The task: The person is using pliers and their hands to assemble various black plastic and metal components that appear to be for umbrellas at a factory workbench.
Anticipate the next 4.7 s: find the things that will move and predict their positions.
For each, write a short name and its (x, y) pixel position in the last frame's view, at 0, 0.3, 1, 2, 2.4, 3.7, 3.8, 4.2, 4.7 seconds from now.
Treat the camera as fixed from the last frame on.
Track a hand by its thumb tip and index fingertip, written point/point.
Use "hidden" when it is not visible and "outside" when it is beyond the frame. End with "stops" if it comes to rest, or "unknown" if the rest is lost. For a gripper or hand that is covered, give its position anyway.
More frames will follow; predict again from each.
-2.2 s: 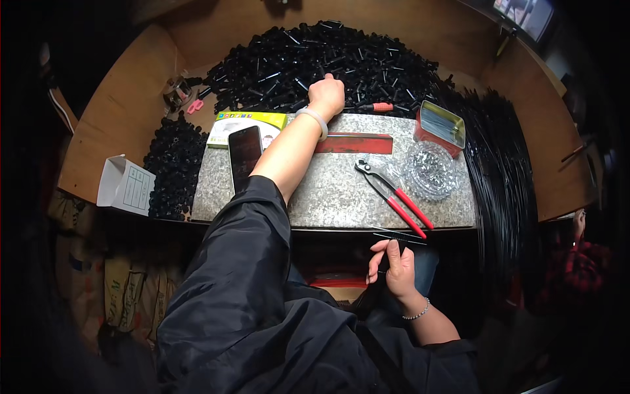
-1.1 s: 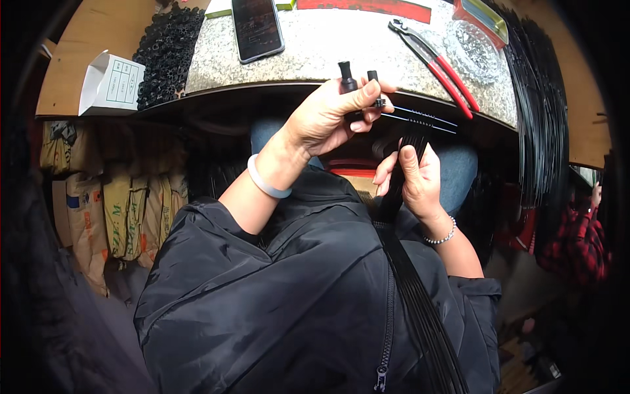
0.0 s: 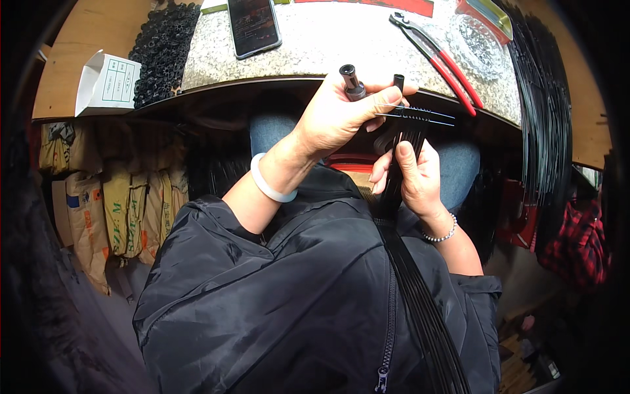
large black plastic umbrella runner: (352, 84) (353, 83) (340, 98) (351, 100) (352, 99) (396, 60) (399, 59) (403, 68) (404, 68)
small black plastic sleeve: (398, 89) (398, 88) (408, 95) (404, 97) (405, 101) hidden hidden hidden hidden
left hand: (399, 97)/(411, 89) (398, 93)/(410, 86) (379, 101)/(401, 92) (400, 116)/(403, 94) (396, 116)/(396, 107) (400, 51)/(417, 64) (401, 51)/(415, 58) (406, 63)/(418, 59) (406, 82)/(413, 78)
right hand: (404, 141)/(385, 138) (403, 139)/(386, 137) (406, 139)/(388, 132) (415, 140)/(382, 140) (417, 136)/(379, 143) (414, 124)/(383, 165) stops

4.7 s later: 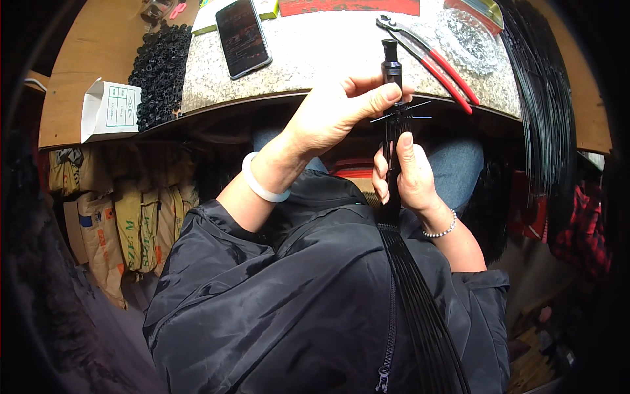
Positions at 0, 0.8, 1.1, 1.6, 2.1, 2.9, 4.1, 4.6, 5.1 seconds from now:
wired bundle of black umbrella ribs: (390, 229) (388, 224) (388, 221) (386, 220) (399, 181) (381, 116) (360, 118) stops
large black plastic umbrella runner: (392, 75) (391, 78) (399, 81) (410, 87) (442, 113) (410, 33) (382, 42) (383, 45) (375, 50)
left hand: (394, 90)/(403, 84) (397, 98)/(405, 100) (400, 134)/(406, 92) (398, 127)/(410, 97) (407, 153)/(424, 137) (420, 94)/(405, 56) (386, 92)/(371, 52) (382, 92)/(374, 56) (379, 98)/(373, 62)
right hand: (408, 131)/(380, 173) (412, 130)/(385, 171) (416, 131)/(386, 169) (422, 133)/(392, 175) (423, 166)/(390, 181) (399, 99)/(370, 109) (383, 101)/(382, 93) (382, 103)/(380, 91) (387, 98)/(385, 92)

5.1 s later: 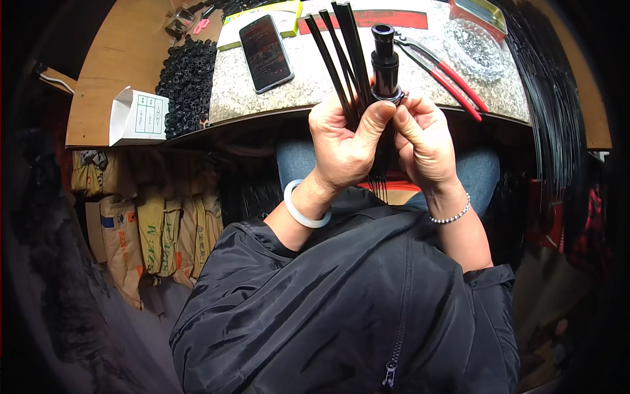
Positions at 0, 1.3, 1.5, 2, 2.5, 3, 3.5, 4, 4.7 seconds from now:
red-handled pliers: (443, 74) (443, 74) (443, 74) (443, 74) (433, 68) (440, 112) (428, 123) (421, 166) (423, 143)
wired bundle of black umbrella ribs: (374, 128) (343, 108) (348, 115) (353, 116) (317, 102) (319, 92) (325, 97) (333, 110) (337, 111)
large black plastic umbrella runner: (385, 66) (336, 48) (357, 64) (356, 55) (297, 50) (304, 38) (317, 43) (331, 55) (334, 56)
left hand: (389, 109)/(384, 77) (392, 86)/(398, 73) (385, 86)/(398, 66) (389, 88)/(399, 67) (359, 74)/(364, 50) (347, 64)/(356, 52) (364, 84)/(372, 86) (375, 103)/(380, 100) (367, 117)/(385, 100)
right hand: (398, 109)/(396, 104) (361, 168)/(383, 112) (363, 163)/(417, 57) (390, 122)/(406, 113) (449, 90)/(461, 87) (467, 150)/(475, 118) (463, 166)/(484, 160) (451, 259)/(425, 212) (452, 185)/(428, 130)

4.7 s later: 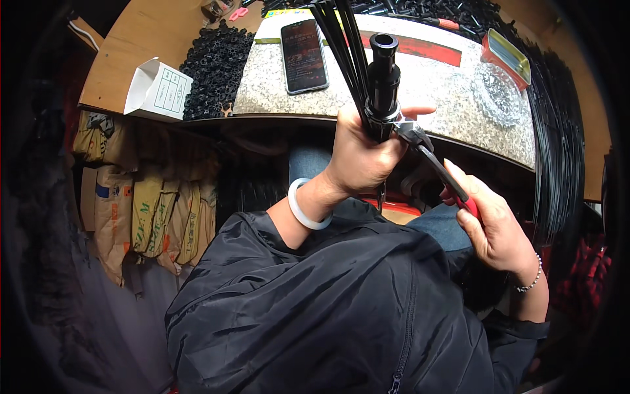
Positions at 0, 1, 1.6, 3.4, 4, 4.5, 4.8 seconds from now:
red-handled pliers: (443, 174) (476, 94) (506, 109) (452, 201) (456, 183) (457, 173) (457, 179)
wired bundle of black umbrella ribs: (374, 130) (389, 135) (396, 142) (379, 123) (383, 133) (386, 135) (389, 135)
large black plastic umbrella runner: (383, 79) (405, 82) (418, 96) (404, 83) (403, 85) (407, 87) (412, 88)
left hand: (399, 142)/(420, 130) (430, 135)/(440, 125) (433, 142)/(440, 118) (424, 120)/(439, 103) (430, 122)/(441, 107) (422, 124)/(442, 110) (418, 126)/(438, 108)
right hand: (461, 215)/(450, 163) (412, 146)/(422, 118) (429, 151)/(447, 116) (462, 267)/(447, 229) (458, 228)/(466, 171) (472, 208)/(455, 183) (469, 206)/(451, 186)

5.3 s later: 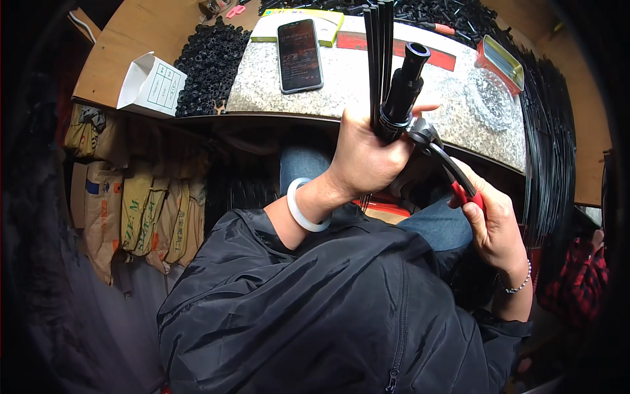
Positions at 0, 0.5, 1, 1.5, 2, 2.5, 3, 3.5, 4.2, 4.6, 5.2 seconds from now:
red-handled pliers: (450, 169) (449, 177) (503, 103) (487, 89) (505, 80) (475, 193) (530, 176) (522, 129) (453, 250) (483, 228) (441, 164)
wired bundle of black umbrella ribs: (382, 133) (384, 136) (358, 117) (380, 122) (392, 131) (400, 144) (392, 142) (399, 145) (386, 135) (386, 138) (366, 115)
large black plastic umbrella runner: (405, 87) (409, 91) (363, 78) (396, 81) (412, 97) (420, 103) (410, 103) (433, 123) (400, 89) (404, 95) (374, 60)
left hand: (413, 128)/(435, 108) (415, 126)/(435, 109) (402, 105)/(414, 89) (421, 107)/(439, 96) (434, 121)/(451, 109) (441, 142)/(451, 130) (435, 132)/(449, 112) (434, 133)/(448, 109) (432, 133)/(445, 105) (427, 140)/(445, 115) (398, 112)/(421, 84)
right hand: (459, 204)/(454, 167) (458, 202)/(449, 205) (500, 117)/(504, 126) (499, 112)/(504, 111) (499, 95)/(506, 105) (448, 134)/(455, 116) (458, 134)/(454, 124) (459, 112)/(456, 100) (408, 140)/(429, 129) (408, 138)/(421, 123) (453, 202)/(437, 162)

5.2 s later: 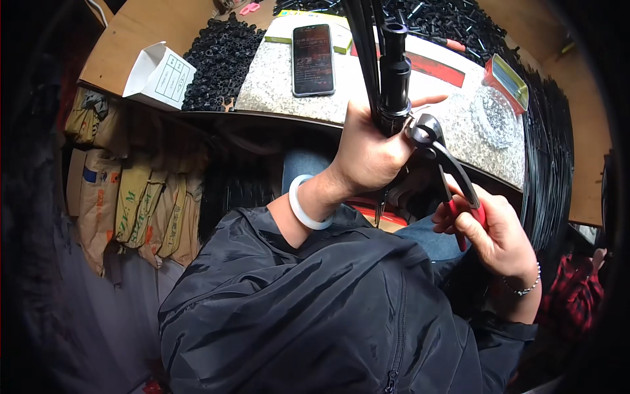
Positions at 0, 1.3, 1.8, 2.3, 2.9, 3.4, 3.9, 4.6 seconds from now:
red-handled pliers: (450, 179) (478, 176) (451, 131) (460, 130) stops
wired bundle of black umbrella ribs: (382, 126) (391, 131) (334, 109) (459, 215) hidden hidden hidden hidden
large black plastic umbrella runner: (395, 74) (421, 87) (279, 40) (367, 165) hidden hidden hidden hidden
loose bundle of black umbrella ribs: hidden hidden hidden hidden (446, 183) (465, 148) (437, 164) (444, 161)
small black notched cap: hidden hidden hidden hidden hidden (301, 16) (486, 60) (492, 82)
left hand: (413, 127)/(437, 102) (432, 120)/(454, 109) (355, 55)/(372, 38) (397, 175)/(417, 203) (213, 102)/(206, 102) (293, 20)/(295, 5) (472, 47)/(488, 43) (480, 74)/(493, 61)
right hand: (458, 216)/(445, 177) (485, 197)/(493, 195) (461, 148)/(469, 130) (545, 278)/(522, 255) (427, 175)/(432, 181) (451, 158)/(439, 162) (425, 173)/(416, 177) (424, 177)/(410, 178)

